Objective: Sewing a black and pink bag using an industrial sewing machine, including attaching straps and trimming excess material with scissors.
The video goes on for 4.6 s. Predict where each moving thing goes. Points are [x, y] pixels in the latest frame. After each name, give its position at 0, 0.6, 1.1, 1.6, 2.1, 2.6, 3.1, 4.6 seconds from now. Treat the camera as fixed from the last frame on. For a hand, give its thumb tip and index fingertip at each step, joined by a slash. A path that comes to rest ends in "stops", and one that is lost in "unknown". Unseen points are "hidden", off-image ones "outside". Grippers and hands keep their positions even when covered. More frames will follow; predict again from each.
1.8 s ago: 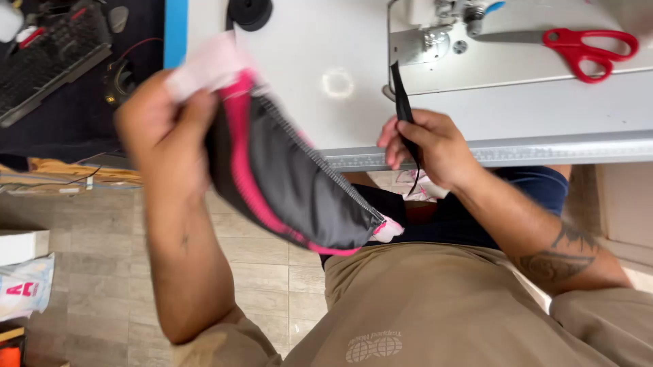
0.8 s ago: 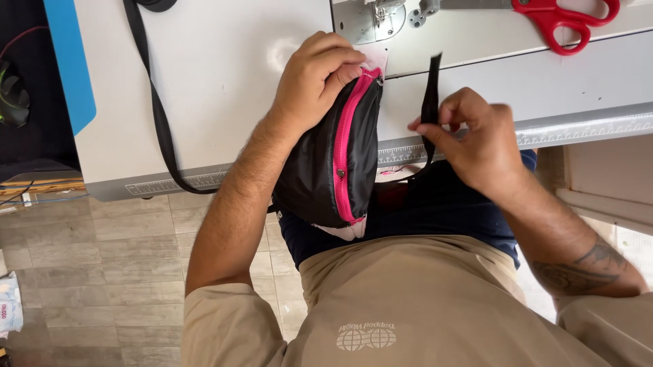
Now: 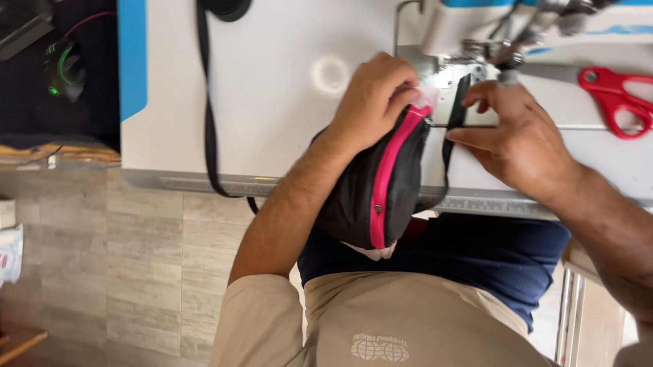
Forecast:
black bag with pink zipper: [375, 178] [380, 174] [379, 177] [378, 175] [380, 172] [381, 172] [382, 171] [403, 172]
black binding tape strip: [454, 122] [435, 139] [435, 141] [435, 139] [434, 143] [436, 143] [436, 143] [454, 152]
left hand: [416, 89]/[410, 93] [412, 94]/[415, 90] [407, 97]/[430, 97] [413, 98]/[429, 97] [416, 95]/[432, 95] [404, 94]/[433, 96] [416, 97]/[432, 96] [440, 99]/[453, 95]
right hand: [453, 143]/[449, 129] [447, 156]/[434, 147] [450, 150]/[433, 147] [453, 151]/[435, 140] [442, 153]/[432, 120] [454, 143]/[438, 139] [447, 147]/[436, 119] [471, 134]/[454, 117]

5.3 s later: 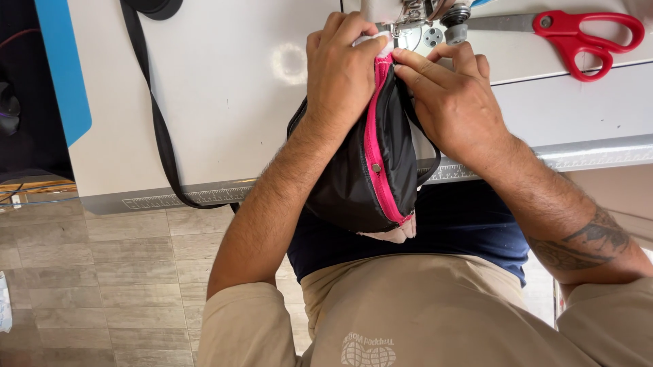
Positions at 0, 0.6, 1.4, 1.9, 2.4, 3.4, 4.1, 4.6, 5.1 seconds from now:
black binding tape strip: [416, 120] [424, 132] [422, 124] [417, 153] [412, 159] [412, 146] stops
left hand: [381, 47]/[385, 38] [375, 45]/[382, 39] [369, 95]/[382, 65] [366, 98]/[386, 59] [369, 99]/[396, 76] [383, 94]/[396, 78] [382, 102]/[400, 73] stops
right hand: [421, 85]/[396, 68] [423, 96]/[402, 74] [428, 165]/[438, 149] [427, 209]/[439, 187] [420, 224]/[424, 219] [430, 103]/[403, 91] [575, 119]/[554, 99] unknown

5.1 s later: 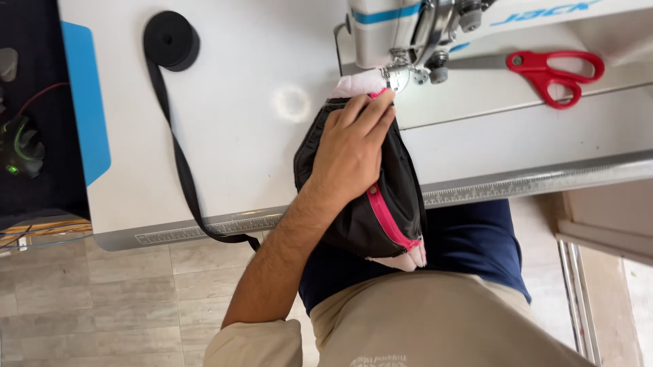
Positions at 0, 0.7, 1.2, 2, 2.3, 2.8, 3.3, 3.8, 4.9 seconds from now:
left hand: [380, 131]/[394, 103] [372, 131]/[386, 106] [377, 131]/[390, 106] [377, 126]/[390, 102] [378, 127]/[390, 105] [379, 129]/[391, 108] [381, 131]/[392, 108] [381, 124]/[391, 100] [378, 117]/[380, 98]

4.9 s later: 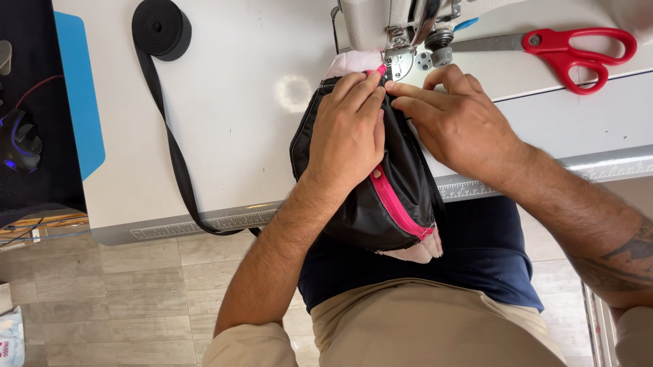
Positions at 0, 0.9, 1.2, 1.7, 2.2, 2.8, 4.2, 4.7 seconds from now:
black bag with pink zipper: [371, 163] [365, 148] [363, 145] [362, 145] [364, 147] [361, 144] [342, 123] [343, 120]
black binding tape strip: [420, 158] [421, 138] [421, 144] [419, 153] [418, 153] [418, 158] [408, 155] [411, 158]
left hand: [379, 110]/[382, 88] [375, 126]/[393, 102] [369, 124]/[384, 118] [365, 124]/[371, 133] [370, 125]/[377, 121] [363, 119]/[372, 113] [373, 168]/[395, 123] [372, 168]/[394, 126]
right hand: [412, 113]/[397, 103] [425, 124]/[410, 117] [431, 151]/[419, 142] [432, 180]/[423, 171] [412, 118]/[397, 101] [412, 111]/[393, 96] [439, 188]/[427, 176] [419, 120]/[396, 105]

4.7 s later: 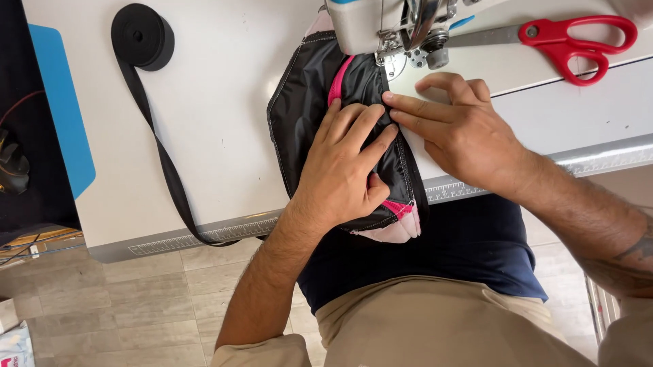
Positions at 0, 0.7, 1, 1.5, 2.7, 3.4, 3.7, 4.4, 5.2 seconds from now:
black bag with pink zipper: [339, 127] [338, 122] [339, 121] [340, 117] [335, 112] [322, 85] [322, 87] stops
black binding tape strip: [411, 163] [412, 159] [411, 150] [415, 169] [414, 173] [419, 151] [416, 150] [408, 146] [414, 168]
left hand: [371, 176]/[392, 131] [370, 161]/[388, 118] [378, 165]/[389, 118] [397, 190]/[393, 148] [393, 189]/[390, 149] [389, 152]/[385, 108] [391, 158]/[396, 133] [385, 158]/[392, 129] [386, 162]/[395, 137]
right hand: [417, 123]/[392, 109] [418, 107]/[390, 94] [424, 127]/[400, 113] [432, 241]/[425, 236] [425, 134]/[394, 120] [426, 108]/[391, 94] [432, 134]/[410, 123] [423, 187]/[417, 180] [408, 136]/[392, 111]

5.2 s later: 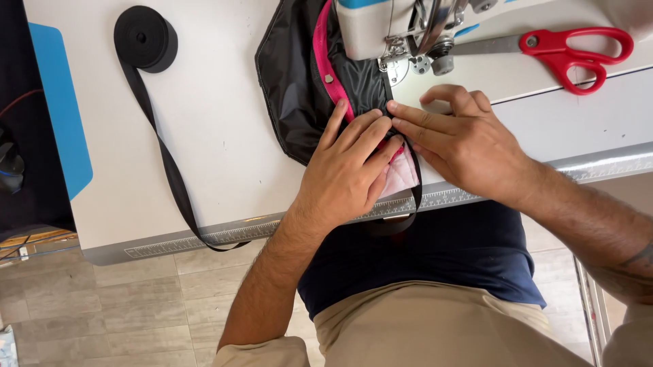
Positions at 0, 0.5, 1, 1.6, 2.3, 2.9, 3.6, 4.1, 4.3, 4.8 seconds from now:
black bag with pink zipper: [326, 90] [320, 74] [316, 68] [317, 66] [322, 67] [310, 55] stops
black binding tape strip: [416, 168] [414, 155] [414, 147] [409, 168] [415, 167] [405, 166] [407, 166] [405, 142] [407, 140] [403, 145]
left hand: [388, 162]/[398, 138] [384, 146]/[393, 122] [384, 126]/[388, 121] [385, 128]/[393, 126] [386, 141]/[391, 133] [380, 124]/[388, 113] [368, 107]/[380, 104] [373, 113]/[388, 110] [371, 117]/[390, 109] [382, 113]/[383, 115]
right hand: [411, 137]/[395, 111] [407, 113]/[392, 96] [421, 191]/[417, 181] [425, 218]/[417, 210] [426, 130]/[398, 116] [416, 111]/[391, 99] [415, 140]/[410, 144] [414, 164]/[411, 164] [429, 124]/[417, 115] [424, 118]/[399, 108]

